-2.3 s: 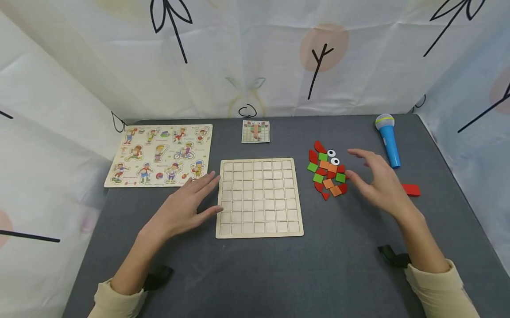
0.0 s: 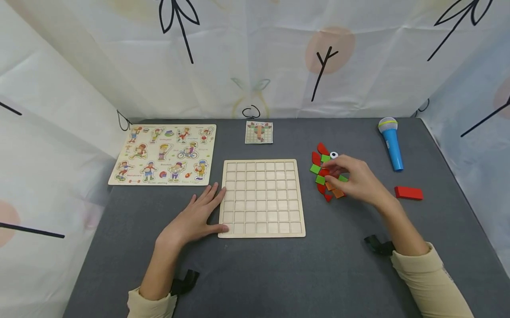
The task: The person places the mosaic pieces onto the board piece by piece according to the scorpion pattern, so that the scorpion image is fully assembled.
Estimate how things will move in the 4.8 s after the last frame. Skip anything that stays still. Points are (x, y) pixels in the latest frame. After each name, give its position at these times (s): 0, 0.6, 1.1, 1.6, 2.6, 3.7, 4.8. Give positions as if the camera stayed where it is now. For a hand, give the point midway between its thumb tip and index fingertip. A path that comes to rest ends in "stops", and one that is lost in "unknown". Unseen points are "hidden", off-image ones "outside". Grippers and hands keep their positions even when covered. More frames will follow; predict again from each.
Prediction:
red quarter-circle mosaic piece: (324, 172) (301, 179) (293, 176) stops
right hand: (324, 175) (300, 183) (290, 178) (291, 173) (289, 172) (287, 172) (295, 174)

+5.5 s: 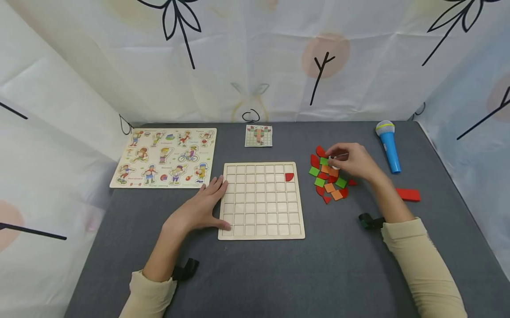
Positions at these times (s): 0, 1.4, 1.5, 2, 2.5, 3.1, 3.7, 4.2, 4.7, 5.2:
green square mosaic piece: (324, 162) (324, 161) (324, 161) (325, 159) (310, 160) (283, 175) stops
right hand: (327, 159) (327, 161) (327, 161) (326, 160) (311, 162) (283, 176) (281, 178) (309, 153) (318, 148) (314, 147)

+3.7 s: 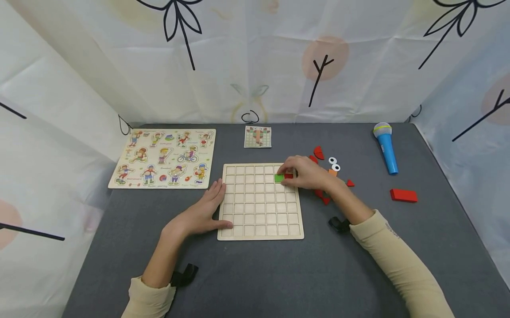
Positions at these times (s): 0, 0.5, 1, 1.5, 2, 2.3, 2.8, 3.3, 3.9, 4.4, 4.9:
red quarter-circle mosaic piece: (317, 150) (317, 150) (318, 148) (316, 148) (301, 154) (289, 162) (281, 169) stops
right hand: (280, 179) (308, 154) (316, 149) (313, 148) (300, 156) (285, 164) (278, 171) (277, 171) (295, 165) (325, 161) (330, 161)

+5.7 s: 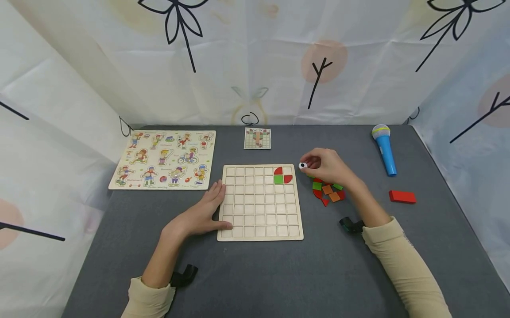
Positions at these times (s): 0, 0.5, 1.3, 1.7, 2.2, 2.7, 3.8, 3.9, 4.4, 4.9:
round eye mosaic piece: (303, 165) (280, 170) (268, 171) stops
red quarter-circle mosaic piece: (320, 158) (320, 158) (320, 158) (320, 158) (320, 158) (320, 158) (320, 156) (316, 156) (292, 167) (274, 178)
right hand: (302, 167) (278, 172) (268, 169) (277, 169) (301, 169) (319, 172) (320, 158) (317, 158) (294, 168) (274, 175)

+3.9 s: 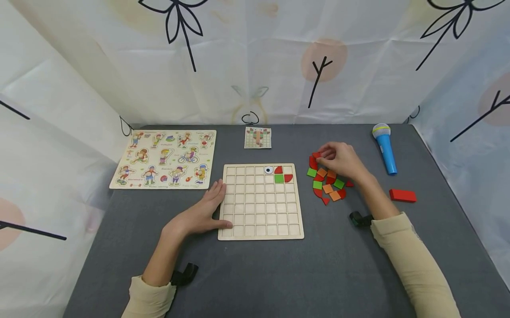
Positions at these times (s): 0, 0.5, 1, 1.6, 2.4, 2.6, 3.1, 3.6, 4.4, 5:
red quarter-circle mosaic piece: (316, 155) (293, 166) (275, 177) (270, 178) stops
right hand: (318, 157) (294, 167) (275, 174) (268, 175) (268, 178) (270, 179) (286, 176) (310, 173) (333, 173) (332, 174)

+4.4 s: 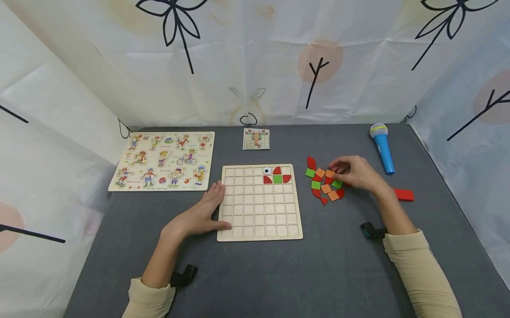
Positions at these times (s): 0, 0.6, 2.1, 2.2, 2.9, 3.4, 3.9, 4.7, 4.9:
orange square mosaic piece: (330, 174) (331, 173) (269, 177) (266, 178) (259, 180) stops
right hand: (331, 173) (331, 174) (267, 178) (264, 179) (258, 181) (274, 179) (297, 175) (325, 178) (326, 180)

